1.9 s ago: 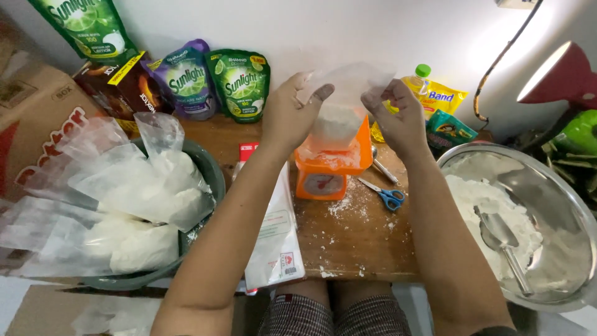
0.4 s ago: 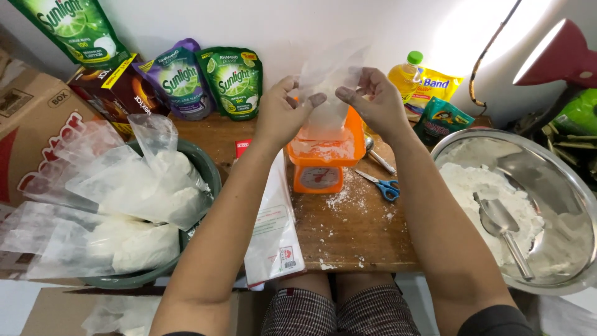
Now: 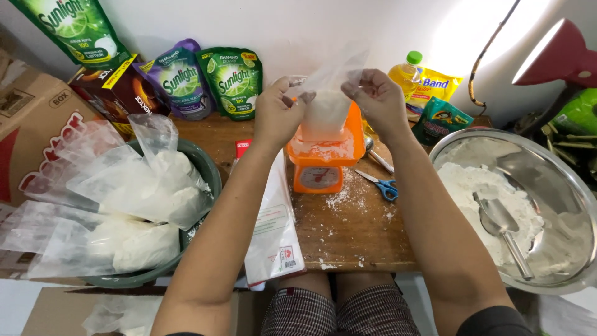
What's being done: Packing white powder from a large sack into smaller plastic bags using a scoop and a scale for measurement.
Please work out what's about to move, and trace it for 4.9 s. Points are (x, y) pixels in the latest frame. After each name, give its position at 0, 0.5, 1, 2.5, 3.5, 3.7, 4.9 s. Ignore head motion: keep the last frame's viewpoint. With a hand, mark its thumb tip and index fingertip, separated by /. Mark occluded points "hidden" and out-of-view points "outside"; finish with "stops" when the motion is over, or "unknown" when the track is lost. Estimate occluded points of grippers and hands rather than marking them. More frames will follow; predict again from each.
clear plastic bag filled with white powder: (326, 105) (326, 105) (326, 104) (288, 85) (135, 206) (149, 213) (159, 225)
left hand: (306, 98)/(307, 86) (304, 101)/(304, 85) (305, 103)/(304, 82) (258, 62)/(265, 65) (111, 221)/(114, 210) (127, 228)/(131, 217) (137, 252)/(102, 233)
right hand: (341, 84)/(350, 77) (333, 93)/(348, 79) (336, 96)/(350, 81) (312, 44)/(314, 48) (152, 173)/(159, 173) (163, 186)/(168, 186) (193, 205)/(193, 177)

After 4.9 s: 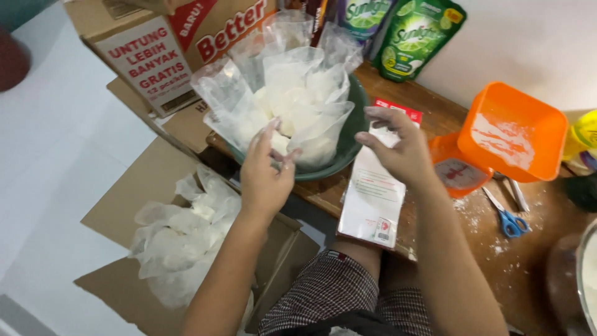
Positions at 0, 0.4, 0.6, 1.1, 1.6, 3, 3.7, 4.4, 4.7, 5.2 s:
clear plastic bag: hidden hidden hidden hidden (376, 168) (404, 133) (406, 179) (398, 217) (411, 222) (536, 254)
pack of plastic bags with red header: (378, 182) (378, 182) (378, 172) (378, 174) (379, 175) (379, 182) (389, 172) (396, 163) (396, 163) (393, 173)
left hand: (293, 151)/(276, 120) (382, 202)/(389, 184) (393, 219)/(388, 195) (378, 202)/(358, 163) (371, 206)/(362, 173) (366, 184)/(353, 166) (370, 170)/(377, 175) (400, 215)/(399, 208) (400, 208)/(402, 204) (369, 176)/(368, 179)
right hand: (354, 136)/(367, 111) (416, 193)/(417, 184) (402, 161)/(401, 150) (388, 126)/(385, 123) (382, 137)/(377, 130) (429, 91)/(440, 83) (405, 234)/(409, 229) (412, 205)/(435, 194) (441, 208)/(438, 207) outside/(596, 264)

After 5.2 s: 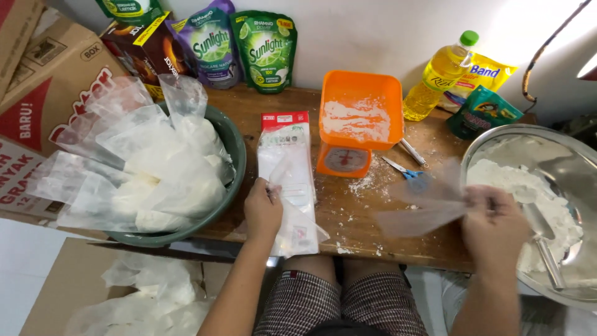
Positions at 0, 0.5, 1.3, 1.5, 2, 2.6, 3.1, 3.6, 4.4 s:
clear plastic bag: (427, 203) (397, 224) (336, 208) (319, 204) (315, 220) (323, 226) (328, 235) (351, 215) outside
left hand: (271, 193)/(271, 196) (269, 183)/(265, 165) (299, 187)/(297, 177) (300, 187)/(300, 184) (298, 206)/(299, 203) (304, 210)/(292, 192) (316, 227)/(306, 228) (339, 220)/(333, 208) outside
right hand: (474, 198)/(470, 193) (441, 196)/(438, 198) (366, 185)/(363, 187) (353, 181)/(348, 184) (338, 206)/(335, 201) (335, 221)/(331, 218) (339, 224)/(339, 218) (364, 214)/(375, 212) outside

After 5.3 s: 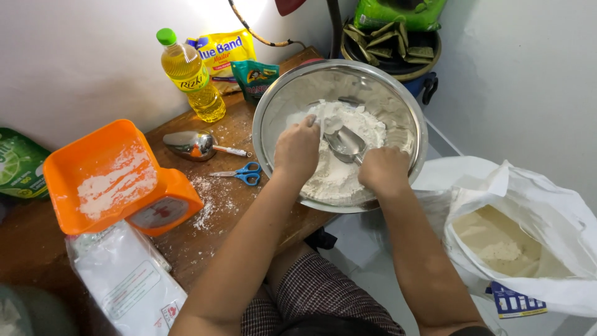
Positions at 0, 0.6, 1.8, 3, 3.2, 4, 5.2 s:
clear plastic bag: (322, 126) (312, 128) (299, 123) (305, 127) (307, 127) (300, 127) (308, 112)
large metal scoop: (347, 146) (346, 139) (339, 154) (365, 157) (360, 158) (315, 125) (360, 161)
left hand: (307, 142)/(315, 130) (291, 143)/(301, 137) (285, 132)/(294, 120) (318, 148)/(327, 139) (319, 157)/(331, 143) (309, 148)/(310, 128) (295, 123)/(307, 103)
right hand: (364, 170)/(373, 170) (364, 161)/(371, 165) (360, 161)/(362, 157) (394, 176)/(397, 171) (387, 175)/(390, 170) (338, 139)/(341, 144) (393, 153)/(390, 158)

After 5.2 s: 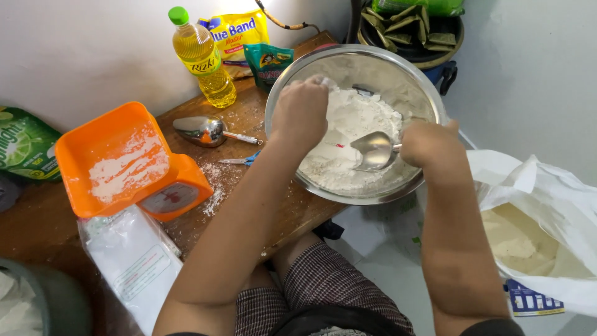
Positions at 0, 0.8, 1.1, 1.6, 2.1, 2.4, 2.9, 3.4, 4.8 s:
clear plastic bag: (324, 98) (328, 114) (328, 115) (332, 119) (325, 115) (324, 115) (321, 114) (319, 111) (315, 112)
large metal scoop: (374, 151) (341, 157) (357, 150) (394, 150) (388, 147) (374, 136) (327, 103) (389, 89) (352, 148)
left hand: (310, 110)/(323, 89) (324, 123)/(325, 115) (318, 120)/(325, 110) (313, 134)/(334, 116) (323, 144)/(344, 117) (326, 144)/(344, 112) (317, 129)/(319, 98) (314, 131)/(313, 100) (301, 136)/(304, 135)
right hand: (410, 143)/(406, 149) (369, 157)/(368, 153) (386, 153)/(384, 148) (433, 161)/(427, 169) (430, 159)/(423, 170) (420, 145)/(409, 156) (346, 121)/(354, 129) (426, 118)/(436, 125) (333, 96)/(329, 93)

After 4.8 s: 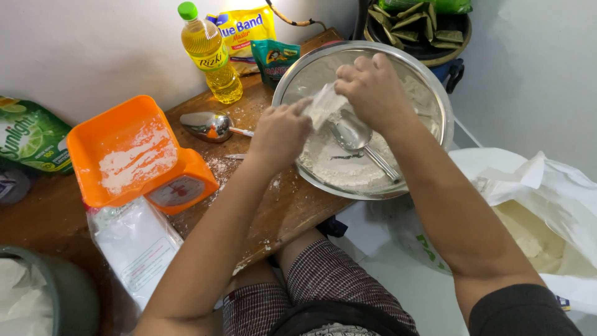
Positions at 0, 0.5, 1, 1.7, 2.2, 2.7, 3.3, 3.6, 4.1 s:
clear plastic bag: (322, 107) (329, 98) (346, 102) (365, 95) (354, 86) (357, 94) (359, 104) (360, 109) (351, 116)
left hand: (308, 131)/(311, 130) (302, 68)/(304, 77) (299, 77)/(302, 42) (307, 138)/(328, 129) (340, 149)/(318, 111) (340, 95)/(338, 90) (353, 93)/(351, 91) (352, 84)/(354, 81) (347, 105)/(364, 73)
right hand: (340, 92)/(336, 89) (360, 69)/(361, 74) (380, 61)/(378, 73) (393, 44)/(392, 54) (380, 45)/(382, 57) (382, 51)/(388, 59) (373, 82)/(381, 85) (384, 116)/(383, 96) (387, 87)/(383, 84)

